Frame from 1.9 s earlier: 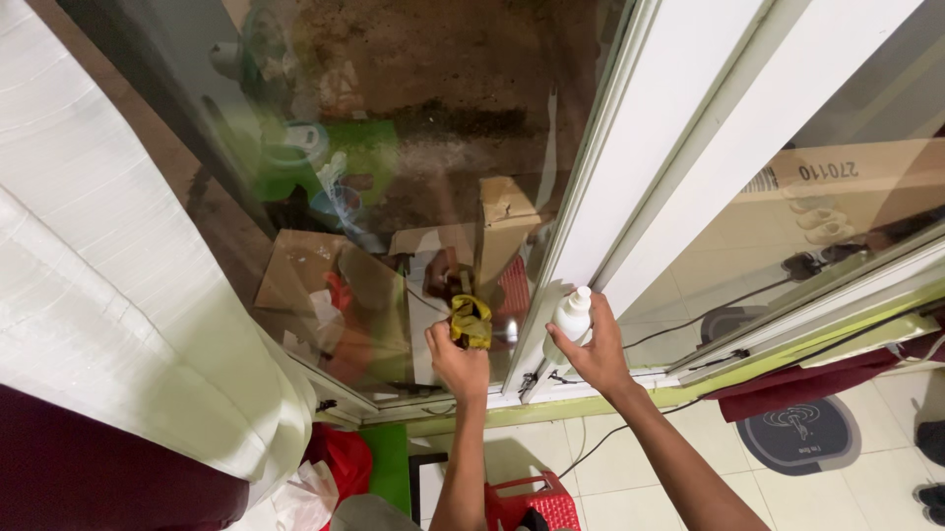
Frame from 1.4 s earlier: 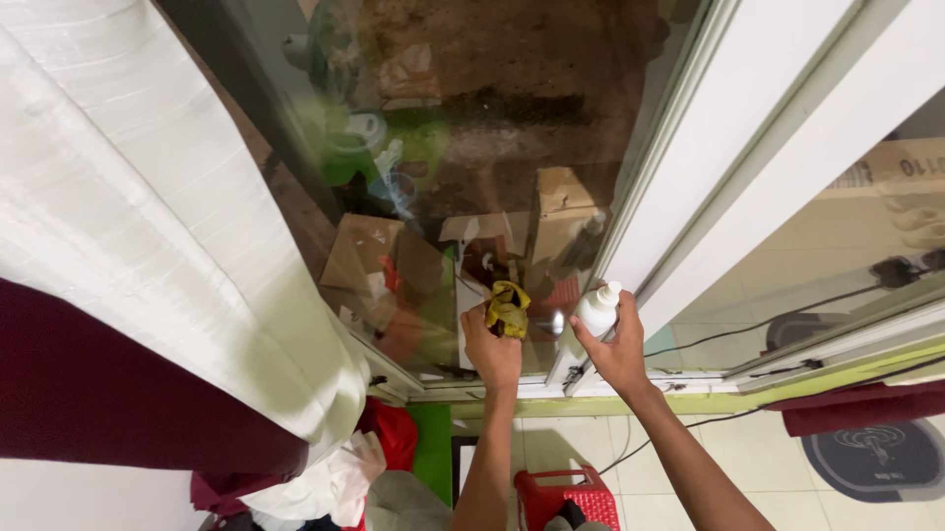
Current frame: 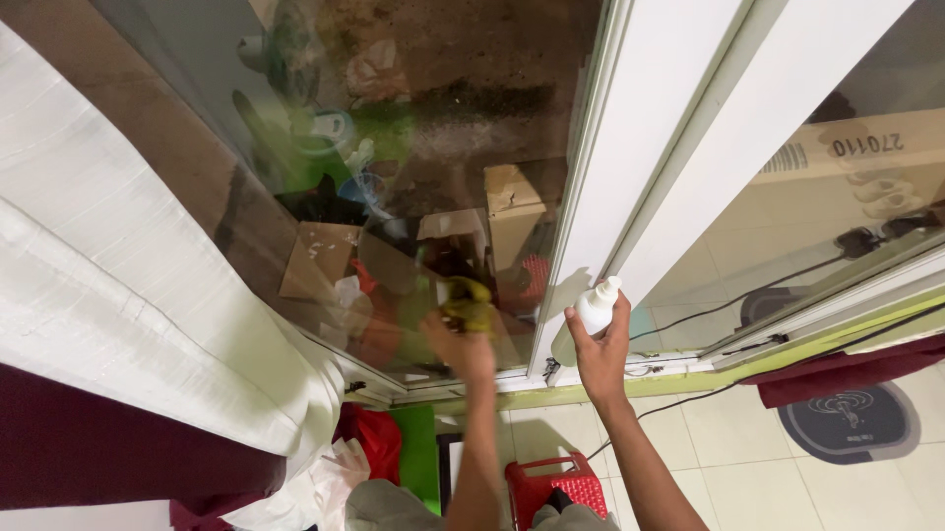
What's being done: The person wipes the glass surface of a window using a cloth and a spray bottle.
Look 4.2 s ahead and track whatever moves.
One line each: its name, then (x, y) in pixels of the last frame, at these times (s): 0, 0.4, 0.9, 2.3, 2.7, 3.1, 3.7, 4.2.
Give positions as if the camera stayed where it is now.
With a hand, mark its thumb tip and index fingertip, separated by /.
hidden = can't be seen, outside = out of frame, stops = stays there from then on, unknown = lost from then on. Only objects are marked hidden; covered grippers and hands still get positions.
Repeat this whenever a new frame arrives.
yellow cloth: (467, 307) (539, 298) (460, 312) (429, 317) (351, 340) (408, 319) (413, 316) (318, 324)
white spray bottle: (591, 314) (594, 315) (519, 321) (489, 327) (505, 326) (527, 328) (516, 327) (496, 327)
left hand: (475, 304)/(438, 310) (538, 307)/(518, 303) (456, 332)/(439, 313) (442, 330)/(413, 320) (357, 340)/(322, 333) (417, 329)/(389, 323) (427, 322)/(397, 311) (329, 331)/(289, 318)
right hand: (571, 311)/(601, 285) (573, 313)/(602, 289) (501, 317)/(529, 295) (474, 320)/(500, 304) (490, 324)/(525, 299) (514, 331)/(544, 308) (502, 329)/(532, 302) (480, 330)/(511, 300)

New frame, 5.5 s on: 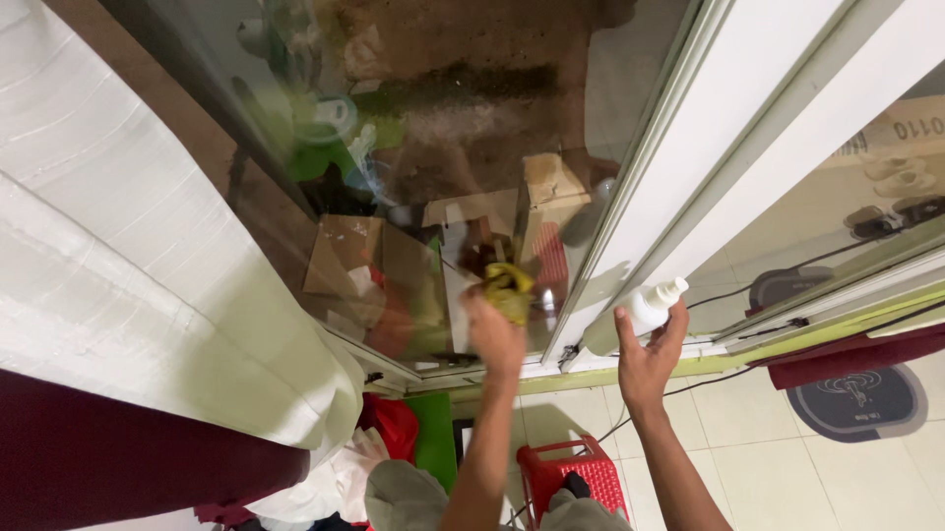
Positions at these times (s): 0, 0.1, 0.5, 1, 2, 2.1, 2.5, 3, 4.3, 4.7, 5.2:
yellow cloth: (508, 291) (473, 297) (492, 295) (582, 270) (578, 275) (572, 274) (478, 289) (502, 287) (448, 334) (429, 339) (411, 333)
white spray bottle: (638, 313) (636, 308) (644, 299) (689, 297) (653, 294) (649, 293) (640, 298) (636, 317) (583, 346) (570, 344) (572, 331)
left hand: (522, 313)/(480, 289) (484, 309)/(447, 291) (505, 312)/(468, 296) (586, 296)/(558, 274) (582, 284)/(550, 272) (573, 284)/(545, 275) (499, 296)/(457, 295) (510, 305)/(470, 289) (461, 340)/(434, 329) (435, 346)/(405, 335) (419, 340)/(383, 326)
right hand: (621, 313)/(660, 289) (617, 308)/(659, 281) (624, 304)/(665, 271) (664, 298)/(709, 266) (630, 298)/(668, 264) (623, 298)/(660, 264) (615, 304)/(651, 267) (629, 331)/(642, 269) (560, 341)/(593, 293) (548, 337)/(570, 299) (550, 321)/(585, 286)

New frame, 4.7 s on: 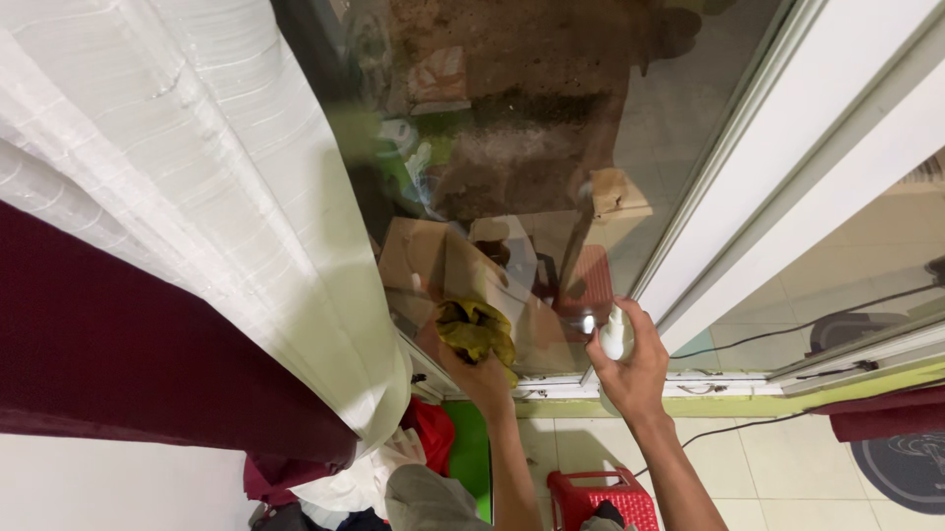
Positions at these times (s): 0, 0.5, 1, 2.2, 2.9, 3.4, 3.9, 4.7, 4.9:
yellow cloth: (475, 333) (459, 326) (428, 319) (564, 295) (536, 289) (504, 296) (613, 296) (575, 270) (527, 269)
white spray bottle: (616, 342) (616, 332) (610, 338) (687, 352) (673, 336) (680, 329) (705, 331) (690, 331) (686, 329)
left hand: (480, 340)/(453, 327) (466, 333)/(434, 317) (433, 321)/(396, 320) (577, 313)/(539, 298) (547, 304)/(512, 282) (523, 296)/(486, 290) (628, 323)/(582, 288) (582, 296)/(565, 281) (535, 284)/(478, 283)
right hand: (594, 335)/(619, 299) (595, 322)/(632, 291) (592, 333)/(623, 296) (667, 336)/(720, 309) (656, 335)/(703, 296) (662, 324)/(714, 288) (685, 327)/(741, 292) (668, 325)/(725, 294) (663, 326)/(718, 292)

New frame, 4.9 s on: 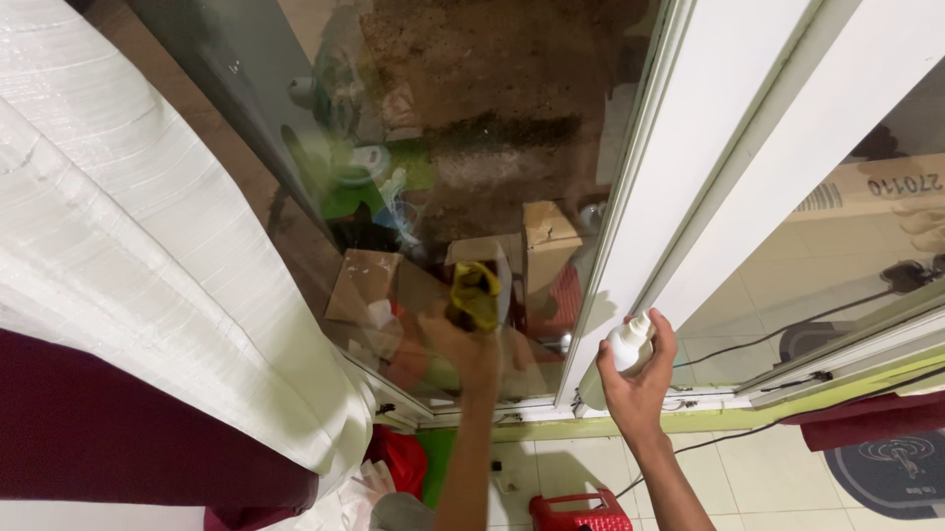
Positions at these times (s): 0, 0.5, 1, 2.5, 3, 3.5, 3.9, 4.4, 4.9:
yellow cloth: (475, 295) (465, 300) (575, 283) (574, 295) (479, 314) (565, 299) (562, 292) (551, 289) (530, 298)
white spray bottle: (625, 350) (630, 352) (641, 341) (650, 338) (645, 332) (638, 335) (648, 338) (635, 336) (616, 331)
left hand: (484, 309)/(427, 311) (483, 320)/(432, 304) (586, 292)/(548, 285) (580, 312)/(551, 297) (495, 328)/(466, 317) (566, 321)/(543, 304) (580, 312)/(544, 295) (563, 314)/(521, 289) (542, 314)/(504, 292)
right hand: (604, 346)/(652, 312) (611, 349)/(660, 310) (623, 335)/(674, 298) (632, 329)/(686, 294) (625, 329)/(672, 291) (615, 332)/(656, 292) (623, 330)/(677, 293) (607, 335)/(669, 288) (592, 330)/(647, 278)

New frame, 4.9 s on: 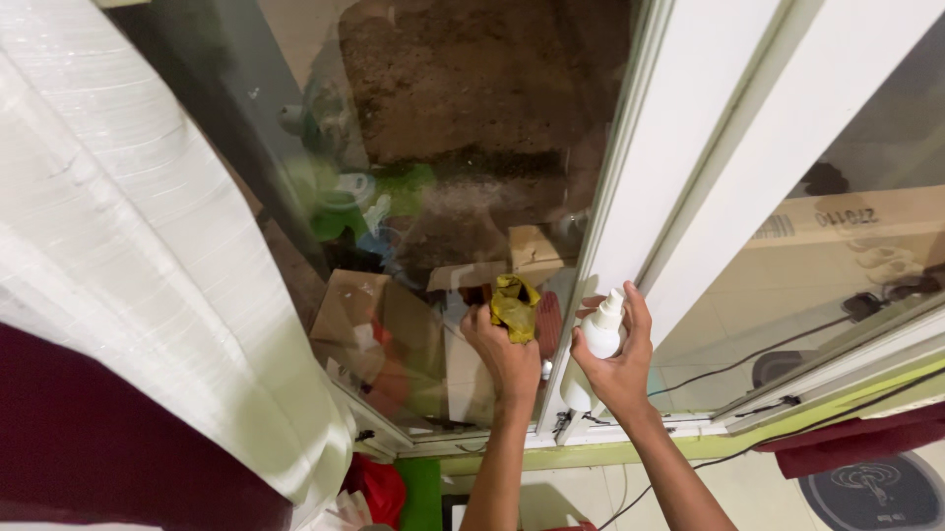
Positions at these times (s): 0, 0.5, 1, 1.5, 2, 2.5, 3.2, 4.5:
yellow cloth: (514, 307) (537, 299) (393, 310) (361, 319) (483, 294) (401, 306) (487, 287) (514, 292)
white spray bottle: (598, 335) (602, 331) (568, 332) (592, 332) (591, 332) (620, 331) (609, 332) (631, 337)
left hand: (526, 323)/(489, 300) (545, 317)/(516, 302) (402, 338)/(371, 311) (396, 334)/(359, 314) (482, 316)/(452, 289) (427, 320)/(376, 312) (489, 307)/(462, 290) (505, 328)/(480, 283)
right hand: (575, 335)/(626, 282) (584, 319)/(637, 276) (547, 327)/(589, 278) (570, 328)/(613, 280) (569, 327)/(610, 281) (598, 327)/(642, 279) (586, 325)/(633, 279) (605, 335)/(656, 279)

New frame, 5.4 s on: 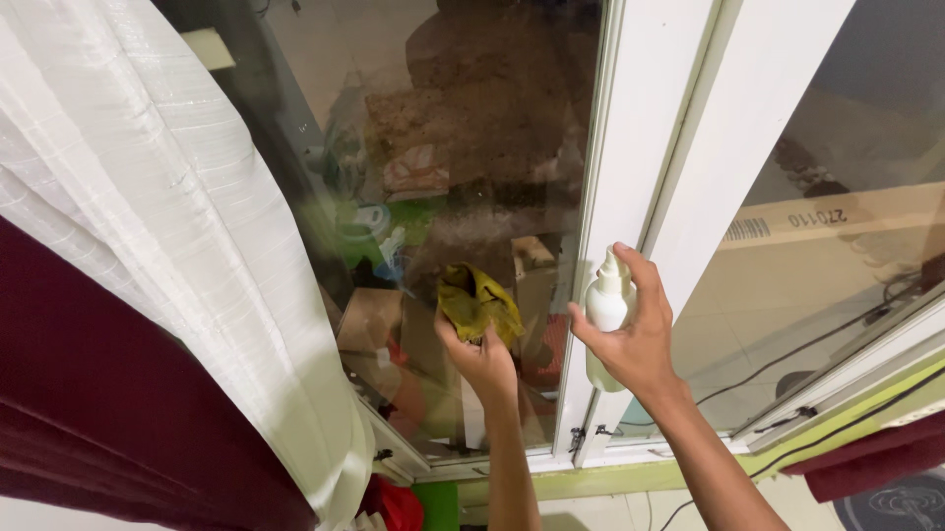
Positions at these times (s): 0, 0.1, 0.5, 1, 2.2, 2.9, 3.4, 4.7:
yellow cloth: (477, 304) (482, 297) (467, 281) (440, 273) (416, 331) (393, 307) (512, 274) (391, 243)
white spray bottle: (608, 308) (610, 305) (626, 301) (632, 287) (584, 329) (614, 333) (638, 320) (604, 267)
left hand: (487, 315)/(449, 296) (490, 311)/(450, 289) (476, 296)/(434, 271) (453, 298)/(412, 259) (426, 340)/(384, 333) (404, 322)/(361, 310) (525, 283)/(497, 273) (412, 271)/(374, 252)
right hand: (577, 309)/(621, 249) (576, 305)/(619, 247) (594, 288)/(635, 230) (602, 265)/(642, 223) (564, 307)/(611, 275) (590, 319)/(639, 282) (614, 309)/(663, 268) (581, 259)/(614, 201)

